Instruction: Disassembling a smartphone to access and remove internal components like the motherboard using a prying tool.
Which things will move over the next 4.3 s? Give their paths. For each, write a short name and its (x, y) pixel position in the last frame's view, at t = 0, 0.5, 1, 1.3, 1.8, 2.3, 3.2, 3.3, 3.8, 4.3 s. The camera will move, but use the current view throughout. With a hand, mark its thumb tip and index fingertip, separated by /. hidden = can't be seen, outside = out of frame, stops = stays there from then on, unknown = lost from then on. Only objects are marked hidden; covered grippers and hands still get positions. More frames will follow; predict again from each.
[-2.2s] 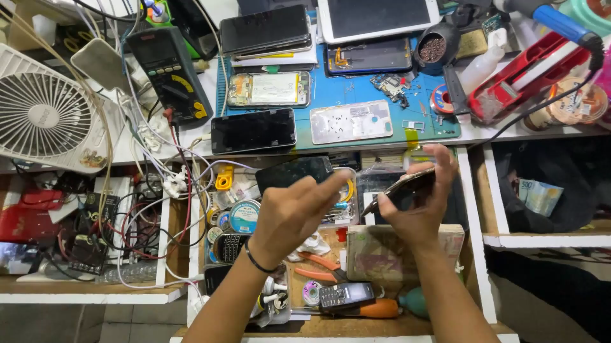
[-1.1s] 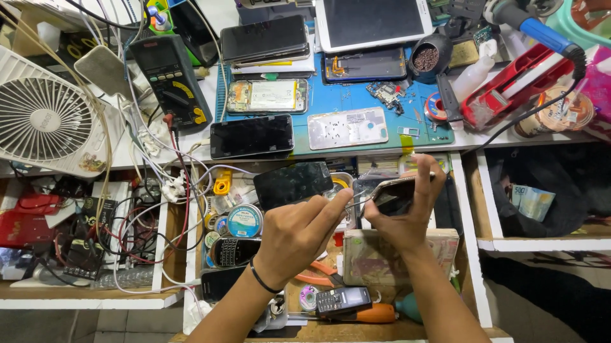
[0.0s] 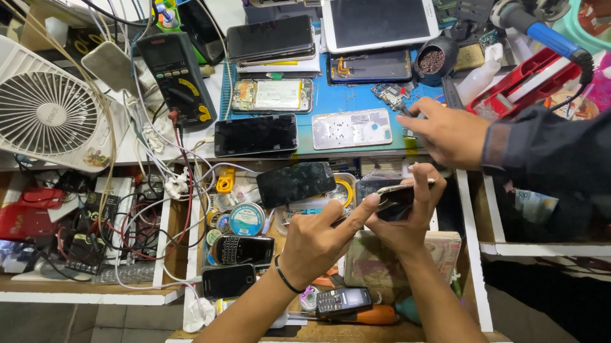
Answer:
white smartphone with exposed battery: (399, 199) (395, 197) (387, 197) (391, 194) (393, 197) (386, 197) (451, 186) stops
metal tweezers: (344, 217) (352, 208) (361, 199) (362, 197) (364, 195) (366, 193) (408, 130) (415, 125) (412, 117) (410, 113)
left hand: (350, 217)/(377, 200) (345, 211)/(371, 187) (353, 209)/(366, 190) (359, 212)/(362, 195) (357, 215)/(367, 199) (359, 215)/(361, 194) (401, 138)/(396, 134) (409, 133)/(407, 129) (409, 132)/(404, 125) (408, 127)/(404, 126)
right hand: (371, 195)/(415, 165) (373, 189)/(404, 165) (361, 200)/(398, 163) (370, 200)/(406, 164) (370, 201)/(404, 169) (362, 201)/(393, 172) (486, 173)/(472, 137) stops

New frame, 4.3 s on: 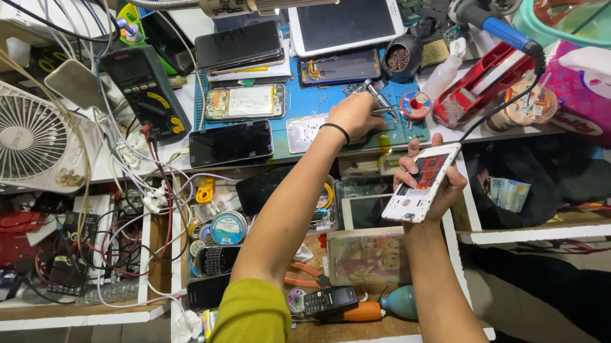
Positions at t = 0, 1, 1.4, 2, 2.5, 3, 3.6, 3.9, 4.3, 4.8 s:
white smartphone with exposed battery: (422, 182) (421, 182) (422, 183) (422, 182) (421, 183) (412, 184) (409, 184) (386, 191) (354, 200) (360, 199)
metal tweezers: (382, 111) (383, 112) (380, 115) (388, 117) (384, 104) (240, 29) (257, 101) (268, 148) (325, 200) (321, 206)
small SIM card tray: (384, 131) (384, 131) (384, 131) hidden hidden (254, 42) (241, 37) stops
left hand: (381, 125)/(377, 124) (381, 130)/(378, 121) (381, 131)/(380, 127) (381, 133)/(384, 127) (383, 123)/(382, 121) (247, 47)/(248, 49) (232, 27)/(216, 35) (288, 139)/(276, 159) (357, 244)/(328, 220) (334, 222)/(306, 213)
right hand: (452, 167)/(438, 134) (450, 167)/(436, 133) (452, 167)/(437, 133) (452, 167)/(437, 134) (450, 166)/(435, 133) (436, 169)/(424, 139) (434, 171)/(421, 139) (404, 178)/(400, 136) (357, 204)/(375, 144) (372, 212)/(372, 140)

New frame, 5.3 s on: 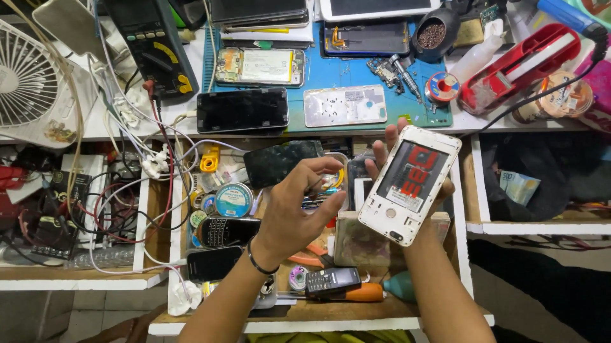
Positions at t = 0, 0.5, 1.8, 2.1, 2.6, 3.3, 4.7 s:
white smartphone with exposed battery: (411, 185) (394, 162) (394, 161) (391, 160) (389, 163) (392, 164) (408, 165)
metal tweezers: (339, 191) (334, 198) (335, 185) (337, 179) (336, 179) (368, 183) (335, 152)
left hand: (347, 193)/(321, 197) (363, 209)/(340, 201) (356, 191)/(343, 189) (364, 188)/(341, 193) (355, 186)/(337, 194) (358, 196)/(367, 169) (335, 163)/(337, 152)
right hand: (446, 188)/(403, 120) (415, 159)/(411, 120) (397, 156)/(434, 128) (381, 164)/(431, 128) (378, 167)/(430, 127) (356, 179)/(434, 139) (388, 163)/(462, 132)

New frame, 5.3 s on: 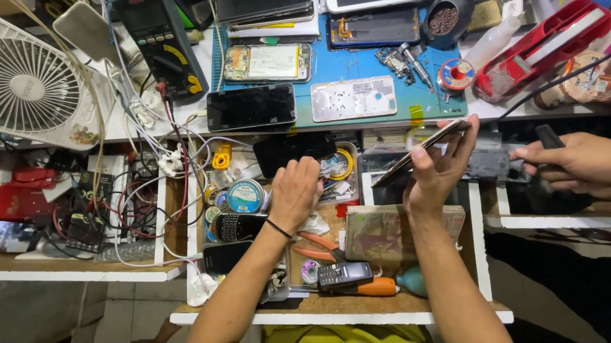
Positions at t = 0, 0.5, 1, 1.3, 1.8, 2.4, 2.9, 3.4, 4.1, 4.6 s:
metal tweezers: (327, 170) (314, 158) (299, 164) hidden hidden hidden hidden hidden hidden hidden
clear plastic syringe: hidden (299, 163) (320, 178) (320, 182) (321, 168) (300, 172) (300, 172) (300, 172) (300, 172) (314, 168)
left hand: (316, 184)/(313, 173) (308, 174)/(290, 168) (312, 175)/(294, 174) (322, 194)/(307, 185) (327, 186)/(327, 188) (306, 192)/(314, 185) (314, 200)/(308, 188) (316, 197)/(310, 195) (313, 203)/(306, 194) (313, 198)/(311, 197)
right hand: (417, 146)/(476, 118) (415, 148)/(474, 119) (417, 149)/(474, 120) (412, 152)/(475, 119) (408, 158)/(490, 123) (407, 157)/(489, 124) (405, 157)/(485, 122) (408, 156)/(487, 121) (403, 158)/(481, 121) (402, 159)/(478, 123)

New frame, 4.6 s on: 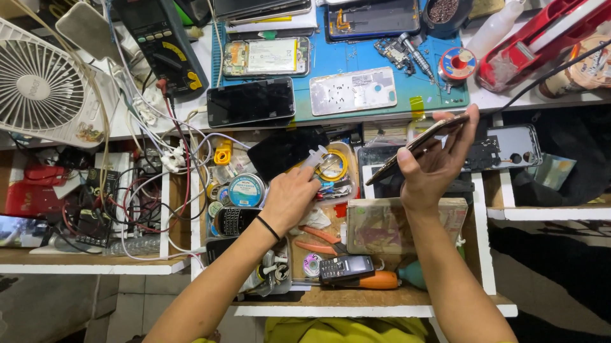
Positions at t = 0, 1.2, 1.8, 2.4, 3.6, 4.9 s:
white smartphone with exposed battery: (417, 150) (407, 151) (352, 189) (361, 173) (367, 174) (350, 188)
flat metal prying tool: hidden (324, 169) (301, 146) (273, 155) (319, 214) (323, 199)
clear plastic syringe: (312, 160) (314, 139) (292, 141) stops
left hand: (314, 192)/(312, 191) (324, 177)/(321, 174) (305, 142)/(306, 133) (300, 148)/(298, 136) (335, 183)/(347, 172) (343, 180)/(351, 167)
right hand: (400, 149)/(477, 111) (390, 152)/(463, 112) (343, 194)/(365, 125) (353, 175)/(386, 120) (345, 182)/(389, 141) (317, 198)/(363, 164)

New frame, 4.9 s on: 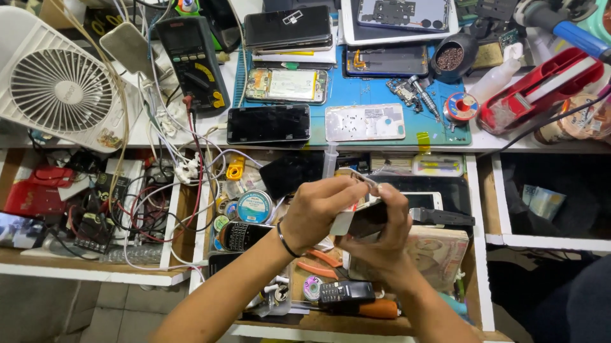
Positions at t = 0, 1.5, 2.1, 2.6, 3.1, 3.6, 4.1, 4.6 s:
white smartphone with exposed battery: (368, 210) (384, 210) (384, 214) (399, 186) (410, 181) (399, 177) (384, 180) (403, 175)
flat metal prying tool: (345, 217) (357, 216) (335, 192) (334, 202) (375, 219) (347, 209) (339, 197) (346, 192)
left hand: (365, 201)/(373, 189) (356, 207)/(349, 201) (342, 220)/(322, 180) (322, 198)/(316, 201) (382, 214)/(366, 211) (369, 197)/(357, 209) (366, 192)/(345, 200) (375, 185)/(382, 169)
right hand: (333, 218)/(382, 188) (439, 176)/(382, 147) (388, 189)/(345, 206) (415, 172)/(402, 161) (407, 173)/(449, 155) (383, 183)/(439, 150) (380, 185)/(435, 150) (364, 196)/(447, 152)

